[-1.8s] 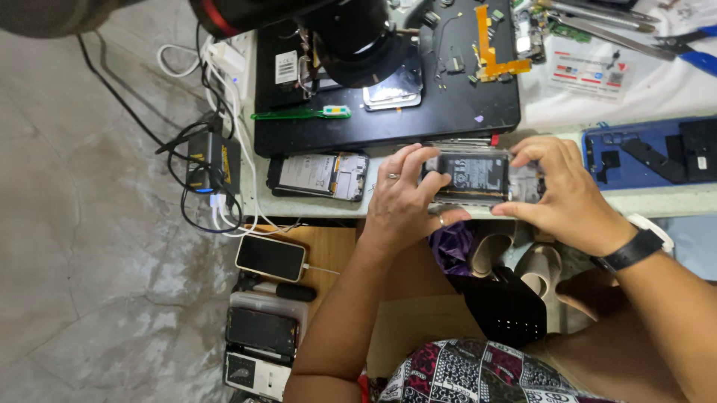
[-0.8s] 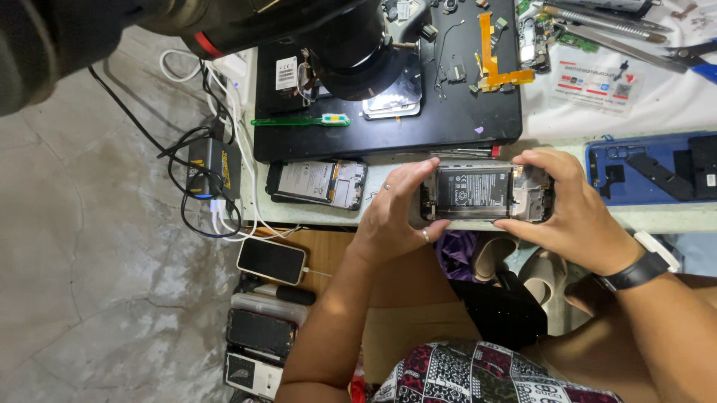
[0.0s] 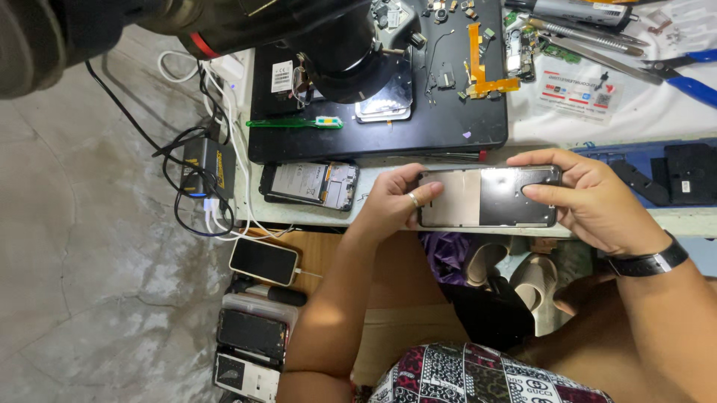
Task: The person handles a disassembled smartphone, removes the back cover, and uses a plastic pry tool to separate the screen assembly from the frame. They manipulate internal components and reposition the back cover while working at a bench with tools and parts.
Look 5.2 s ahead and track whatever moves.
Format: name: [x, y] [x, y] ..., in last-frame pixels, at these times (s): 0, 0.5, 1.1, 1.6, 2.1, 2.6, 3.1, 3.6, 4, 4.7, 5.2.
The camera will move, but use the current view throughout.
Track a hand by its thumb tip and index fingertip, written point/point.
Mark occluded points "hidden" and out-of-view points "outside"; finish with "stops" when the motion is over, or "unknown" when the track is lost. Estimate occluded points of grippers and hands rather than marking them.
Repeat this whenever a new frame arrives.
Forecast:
smartphone frame with black and silver plate: [488, 197] [492, 193] [494, 191] [546, 197] [525, 193] [494, 196] [481, 195] stops
left hand: [438, 189]/[440, 188] [434, 197]/[445, 164] [421, 190]/[435, 148] [424, 187]/[428, 160] [368, 176]/[368, 168] [438, 225]/[439, 214] [416, 224]/[424, 219] [405, 170]/[409, 165] [426, 170]/[439, 154] [430, 167]/[441, 160] [409, 175]/[417, 160]
right hand: [527, 191]/[512, 162] [530, 184]/[517, 159] [535, 181]/[517, 159] [597, 180]/[578, 154] [562, 170]/[552, 160] [524, 177]/[517, 165] [506, 187]/[511, 167] [491, 180]/[497, 163] [481, 165]/[493, 161] [477, 157]/[490, 165] [495, 157]/[509, 169]

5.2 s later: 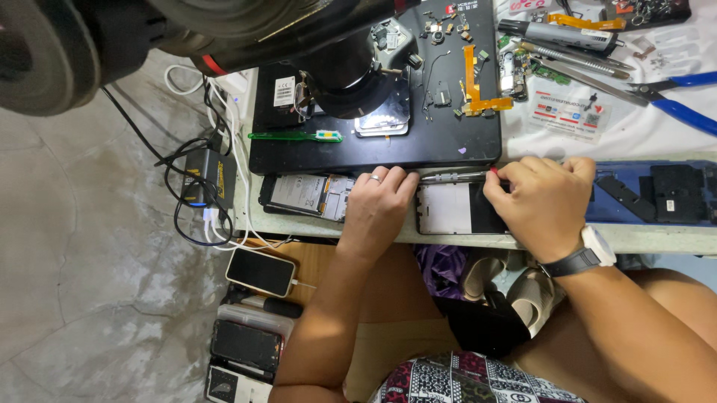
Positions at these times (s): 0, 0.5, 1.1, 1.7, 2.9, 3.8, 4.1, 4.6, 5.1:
smartphone frame with black and silver plate: [476, 209] [476, 209] [476, 209] [476, 209] [476, 209] [461, 206] [465, 215] [496, 223] [496, 223]
thin silver pry tool: [431, 181] [413, 179] [388, 187] [363, 178] [370, 216] [405, 235] [425, 260] [450, 275] [408, 280]
silver screwdriver with red cap: [462, 176] [531, 143] [576, 85] stops
left hand: [405, 189]/[413, 175] [392, 188]/[396, 180] [383, 197]/[381, 187] [387, 186]/[379, 180] [399, 206]/[402, 199] [439, 246]/[416, 224] [462, 259]/[428, 241] [489, 286]/[457, 257] [438, 257]/[437, 228]
right hand: [489, 174]/[503, 186] [562, 142]/[570, 152] [628, 114]/[634, 118] [520, 162]/[532, 169] [549, 179]/[570, 186] [509, 231]/[518, 209] [470, 254]/[474, 277] [480, 246]/[461, 246] [476, 243]/[459, 247]

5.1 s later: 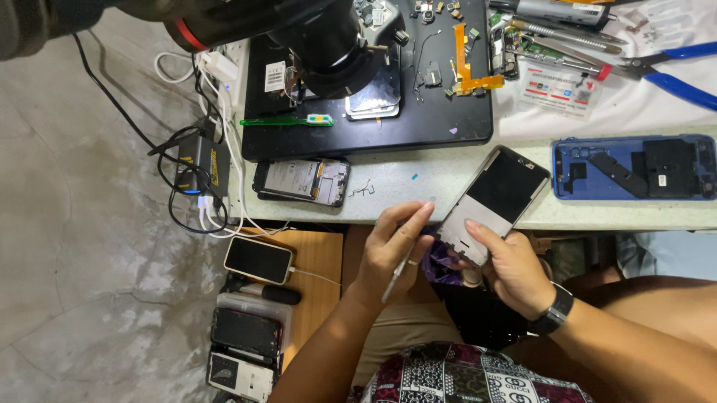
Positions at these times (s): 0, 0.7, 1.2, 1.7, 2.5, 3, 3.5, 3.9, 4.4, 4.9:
thin silver pry tool: [403, 260] [405, 258] [427, 274] [424, 272] [444, 261] [447, 257] [448, 257] [435, 270] [430, 275] [440, 261]
left hand: [433, 236]/[431, 206] [433, 238]/[435, 225] [437, 255]/[442, 236] [436, 254]/[441, 237] [448, 250]/[451, 226] [449, 246]/[452, 224] [453, 247]/[452, 222] [440, 256]/[444, 235] [439, 257]/[441, 237] [443, 247]/[450, 224]

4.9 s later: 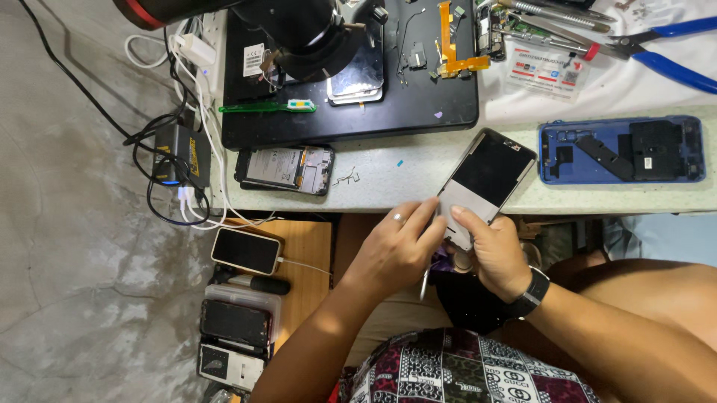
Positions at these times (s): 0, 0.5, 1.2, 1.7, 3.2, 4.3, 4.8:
smartphone frame with black and silver plate: [482, 188] [490, 193] [490, 192] [487, 194] [468, 217] [481, 221] [479, 220]
thin silver pry tool: [430, 252] [460, 209] [466, 203] [472, 192] [441, 207] [403, 207] [400, 203]
left hand: [433, 237]/[440, 214] [459, 195]/[468, 175] [464, 192]/[473, 171] [467, 183]/[476, 164] [446, 191]/[457, 172] [426, 192]/[437, 183] [420, 195]/[429, 184]
right hand: [459, 211]/[447, 213] [461, 214]/[451, 217] [463, 214]/[451, 213] [462, 215]/[449, 213] [460, 240]/[448, 245] [484, 247]/[474, 244] [484, 246]/[474, 244]

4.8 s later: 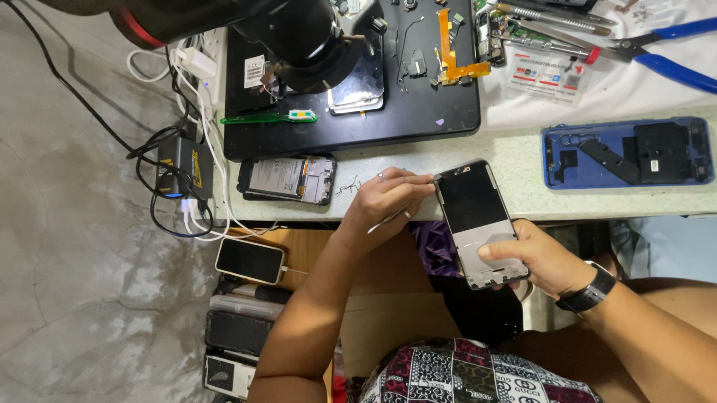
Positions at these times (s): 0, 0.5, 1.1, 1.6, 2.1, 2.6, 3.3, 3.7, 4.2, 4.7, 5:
smartphone frame with black and silver plate: [481, 224] [495, 221] [491, 214] stops
thin silver pry tool: [400, 209] [413, 214] [407, 215] [403, 222] [406, 220] [404, 219] [412, 216] [404, 222] [409, 219] [429, 213] [434, 207]
left hand: [420, 201]/[429, 190] [431, 203]/[439, 190] [427, 200]/[431, 191] [425, 209]/[427, 197] [427, 206]/[432, 191] [422, 210]/[431, 192] [422, 213]/[435, 191] [420, 212]/[429, 193] [425, 206]/[433, 191] [446, 176]/[439, 164] [441, 176]/[438, 178]
right hand: [486, 250]/[476, 248] [516, 239]/[525, 253] [456, 233]/[458, 188] stops

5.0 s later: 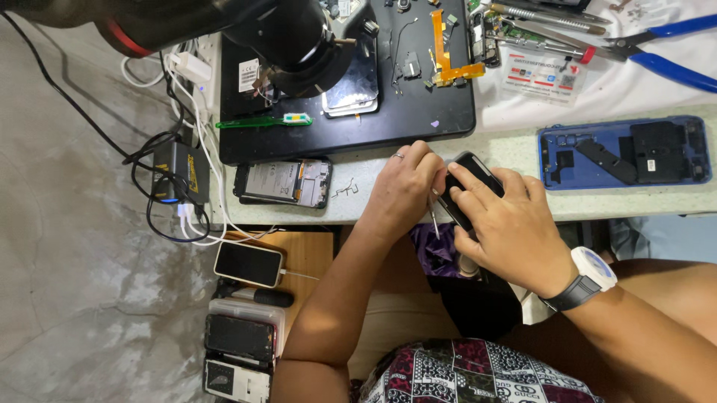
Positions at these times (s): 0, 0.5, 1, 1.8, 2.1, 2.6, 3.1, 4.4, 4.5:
thin silver pry tool: [431, 207] [373, 247] [396, 237] [415, 234] [411, 238] [414, 236] [419, 226] [419, 218] [420, 217]
left hand: [439, 176]/[435, 178] [410, 221]/[394, 207] [418, 209]/[420, 201] [427, 209]/[428, 201] [426, 211]/[427, 202] [428, 208]/[428, 201] [433, 201]/[437, 194] [438, 194]/[439, 189] [439, 194]/[439, 188]

